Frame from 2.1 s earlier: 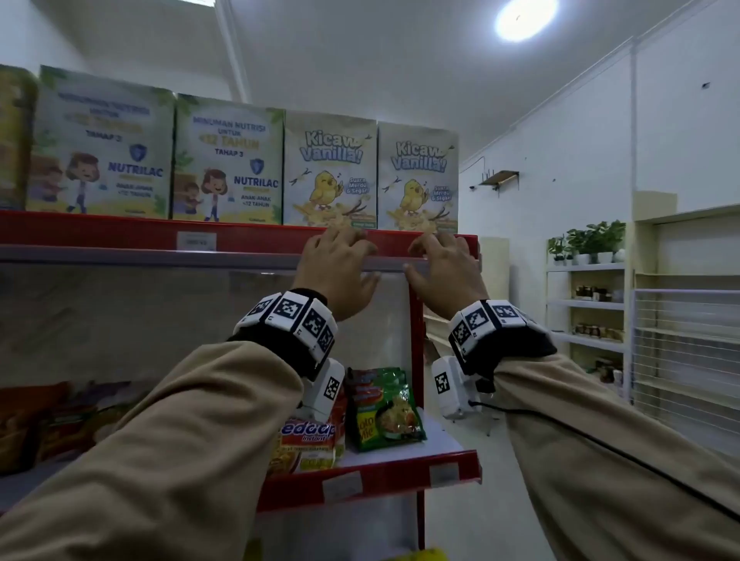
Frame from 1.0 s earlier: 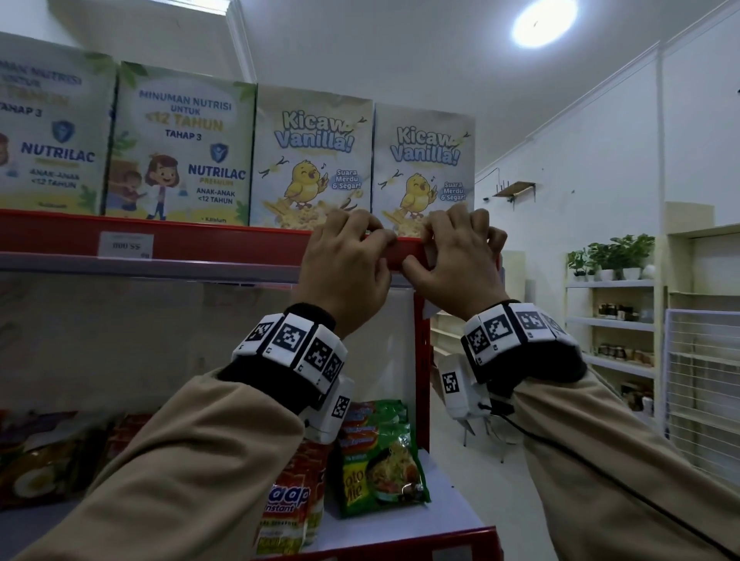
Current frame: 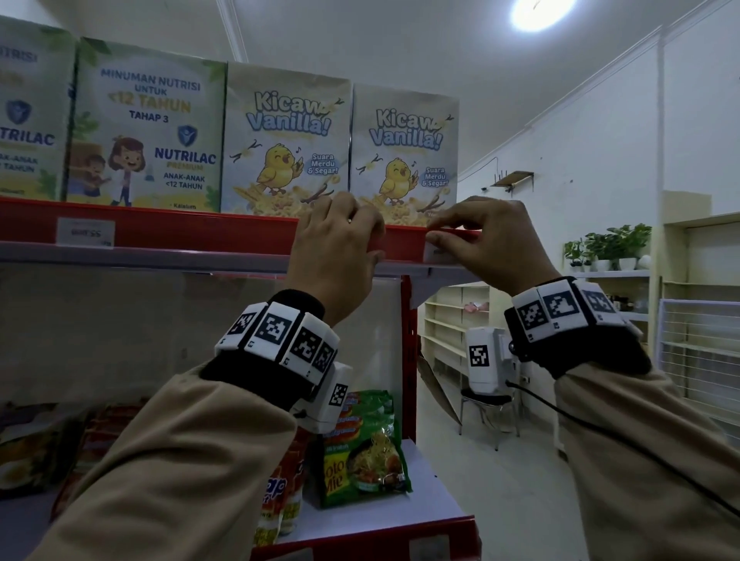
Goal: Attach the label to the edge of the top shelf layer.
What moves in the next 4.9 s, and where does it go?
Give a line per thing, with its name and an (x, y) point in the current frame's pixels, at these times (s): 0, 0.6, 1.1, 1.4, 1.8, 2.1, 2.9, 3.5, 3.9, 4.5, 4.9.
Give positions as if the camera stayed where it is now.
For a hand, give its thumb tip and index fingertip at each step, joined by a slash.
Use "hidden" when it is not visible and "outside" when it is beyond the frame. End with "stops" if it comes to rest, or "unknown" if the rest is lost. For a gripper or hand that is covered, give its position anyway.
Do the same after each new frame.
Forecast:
small white price label: (441, 249) (434, 239) (392, 208) (385, 218) (351, 213) (350, 229) (347, 246) (343, 247) stops
left hand: (381, 252)/(375, 225) (382, 250)/(371, 228) (376, 202)/(368, 200) (362, 218)/(355, 209) (333, 227)/(320, 214) (333, 221)/(329, 213) (331, 220)/(321, 216) (312, 228)/(316, 217) (204, 244)/(219, 213) (26, 240)/(33, 192) (35, 241)/(28, 195)
right hand: (431, 233)/(433, 222) (424, 246)/(425, 234) (393, 212)/(397, 197) (390, 206)/(385, 199) (356, 205)/(350, 203) (351, 222)/(346, 216) (358, 236)/(360, 232) (352, 231)/(354, 226) (261, 232)/(278, 218) (81, 232)/(123, 213) (61, 227)/(74, 206)

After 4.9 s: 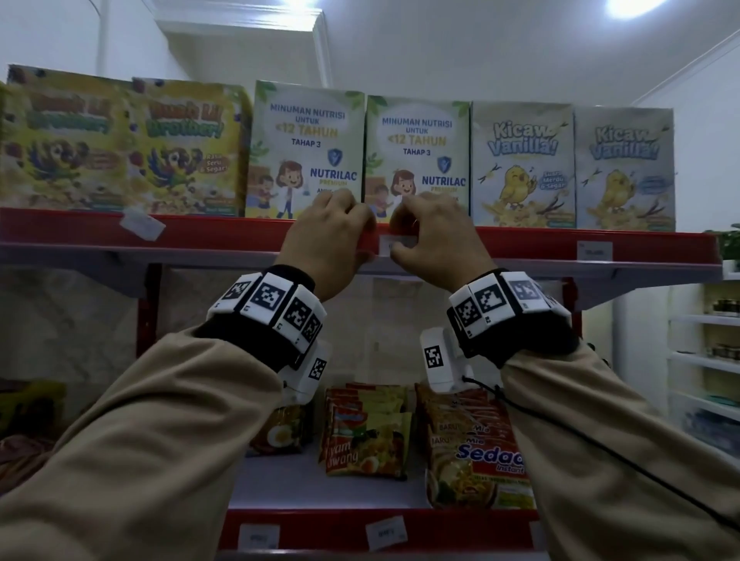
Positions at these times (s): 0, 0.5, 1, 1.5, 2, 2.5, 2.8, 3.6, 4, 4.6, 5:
small white price label: (394, 245) (385, 230) (373, 212) (367, 217) (359, 225) (362, 238) (363, 241) (362, 246) (355, 244) stops
left hand: (373, 253)/(366, 220) (361, 254)/(348, 222) (354, 202)/(346, 209) (354, 220)/(343, 212) (349, 221)/(343, 212) (350, 221)/(341, 218) (349, 222)/(339, 220) (347, 225)/(334, 223) (316, 222)/(322, 217) (112, 227)/(108, 204) (95, 238)/(91, 208)
right hand: (393, 242)/(396, 226) (384, 236)/(391, 226) (377, 193)/(384, 182) (377, 199)/(373, 195) (374, 220)/(369, 215) (373, 228)/(377, 228) (373, 228)/(378, 231) (375, 230)/(380, 221) (349, 239)/(348, 220) (163, 233)/(199, 208) (139, 240)/(164, 217)

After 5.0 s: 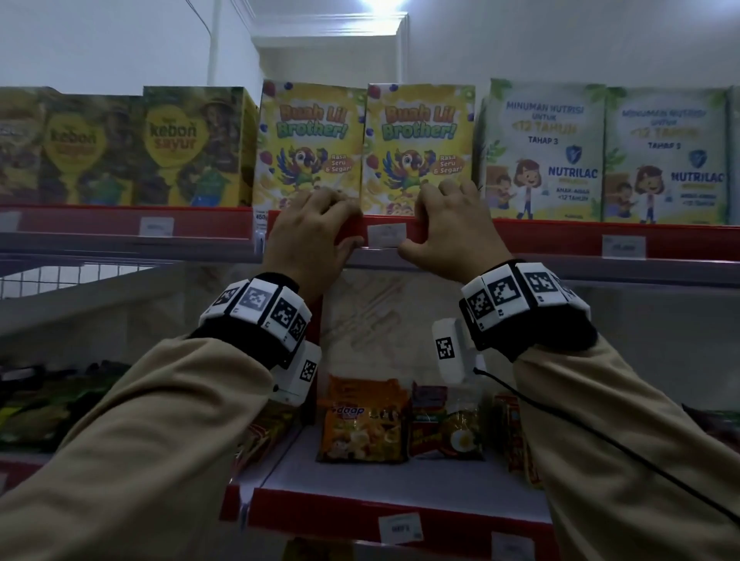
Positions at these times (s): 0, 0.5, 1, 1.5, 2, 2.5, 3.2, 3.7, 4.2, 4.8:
small white price label: (386, 235) (383, 238) (389, 230) (382, 195) (371, 218) (370, 201) (354, 219) (355, 233) stops
left hand: (359, 239)/(352, 210) (361, 237)/(352, 210) (359, 233)/(351, 215) (351, 195)/(352, 199) (353, 213)/(348, 210) (341, 225)/(332, 207) (343, 213)/(334, 208) (344, 216)/(336, 214) (343, 215)/(335, 216) (339, 218)/(328, 212)
right hand: (398, 240)/(421, 218) (378, 235)/(381, 221) (381, 225)/(384, 221) (378, 201)/(388, 180) (373, 217)/(375, 210) (370, 195)/(370, 195) (362, 220)/(367, 215) (366, 223)/(370, 219) (365, 224)/(369, 216) (374, 228)/(375, 210)

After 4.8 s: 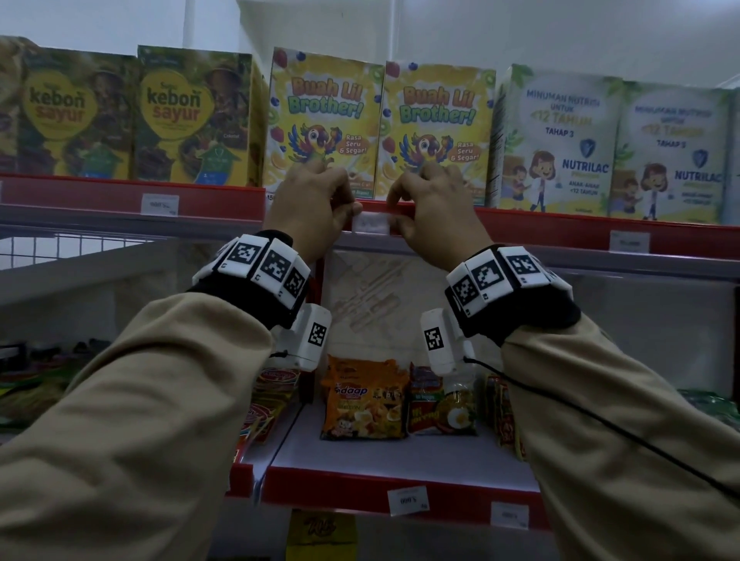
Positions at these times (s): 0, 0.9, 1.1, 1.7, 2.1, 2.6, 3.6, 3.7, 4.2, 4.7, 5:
small white price label: (160, 205) (160, 205) (160, 205) (160, 205) (160, 205) (160, 205) (138, 161) (133, 160) (130, 167) (123, 172) (83, 160)
left hand: (358, 203)/(345, 197) (210, 216)/(234, 201) (202, 218)/(226, 202) (155, 208)/(170, 187) (131, 207)/(138, 177) (124, 205)/(119, 175) (124, 181)/(122, 176) (119, 170)/(124, 172) (115, 169)/(124, 176) (110, 187)/(103, 170) (79, 181)/(73, 169)
right hand: (392, 215)/(393, 196) (258, 226)/(275, 189) (237, 223)/(260, 184) (220, 205)/(245, 183) (193, 207)/(229, 187) (162, 204)/(172, 182) (144, 160)/(143, 143) (140, 161)/(134, 148) (140, 165)/(139, 153) (137, 155)/(138, 150) (106, 149)/(102, 144)

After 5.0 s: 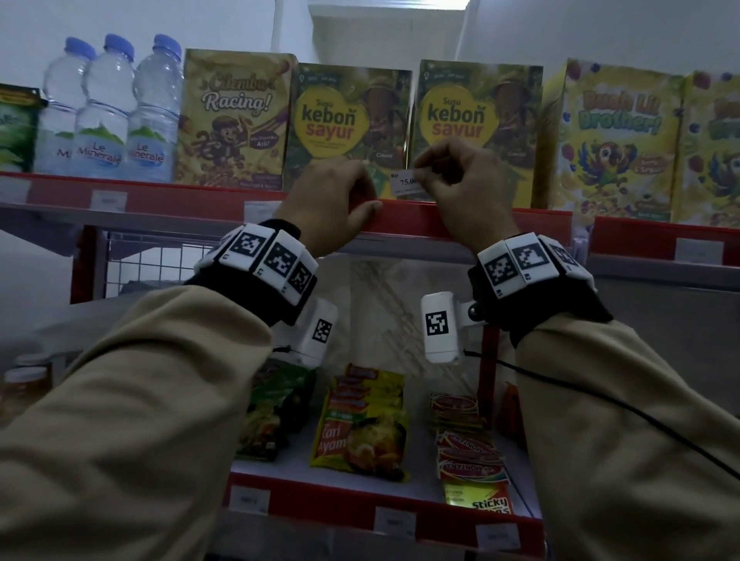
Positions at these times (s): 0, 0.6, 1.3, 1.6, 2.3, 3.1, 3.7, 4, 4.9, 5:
small white price label: (409, 182) (404, 212) (401, 223) (401, 223) (392, 223) stops
small white price label: (261, 212) (261, 212) (261, 212) (261, 212) (261, 212) (261, 212) (261, 212) (259, 211) (259, 164) (260, 167)
left hand: (380, 204)/(370, 190) (396, 206)/(386, 199) (394, 208)/(381, 203) (393, 209)/(381, 204) (345, 206)/(359, 191) (234, 213)/(235, 185) (236, 213)/(228, 184) (233, 212)/(227, 181) (227, 183)/(228, 180) (220, 171)/(229, 176)
right hand: (419, 169)/(417, 165) (414, 196)/(418, 196) (421, 208)/(422, 204) (421, 210)/(425, 208) (379, 213)/(385, 197) (273, 214)/(304, 184) (260, 208)/(266, 188) (254, 208)/(267, 194) (256, 167)/(264, 158) (253, 176)/(266, 161)

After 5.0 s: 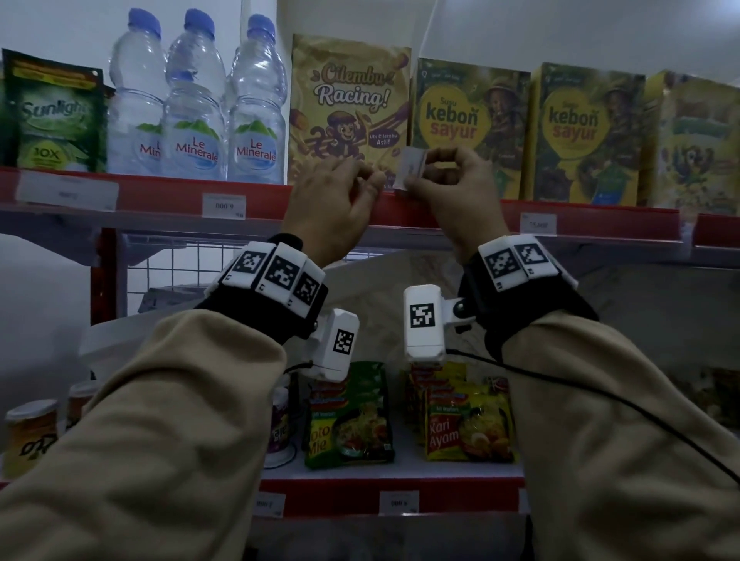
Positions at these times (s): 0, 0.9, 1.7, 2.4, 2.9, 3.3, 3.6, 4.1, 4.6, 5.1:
small white price label: (409, 169) (392, 186) (357, 183) (361, 189) (357, 206) (358, 212) stops
left hand: (379, 174)/(368, 178) (380, 193)/(371, 190) (335, 185)/(337, 174) (348, 182)/(334, 181) (348, 182)/(336, 186) (346, 183)/(335, 190) (345, 184)/(337, 180) (276, 192)/(280, 177) (184, 206)/(172, 171) (190, 211)/(179, 174)
right hand: (406, 178)/(421, 163) (406, 171)/(418, 173) (367, 179)/(367, 172) (374, 193)/(376, 185) (377, 202)/(374, 196) (376, 203)/(374, 198) (377, 201)/(374, 192) (317, 207)/(326, 184) (219, 208)/(248, 180) (211, 200)/(213, 182)

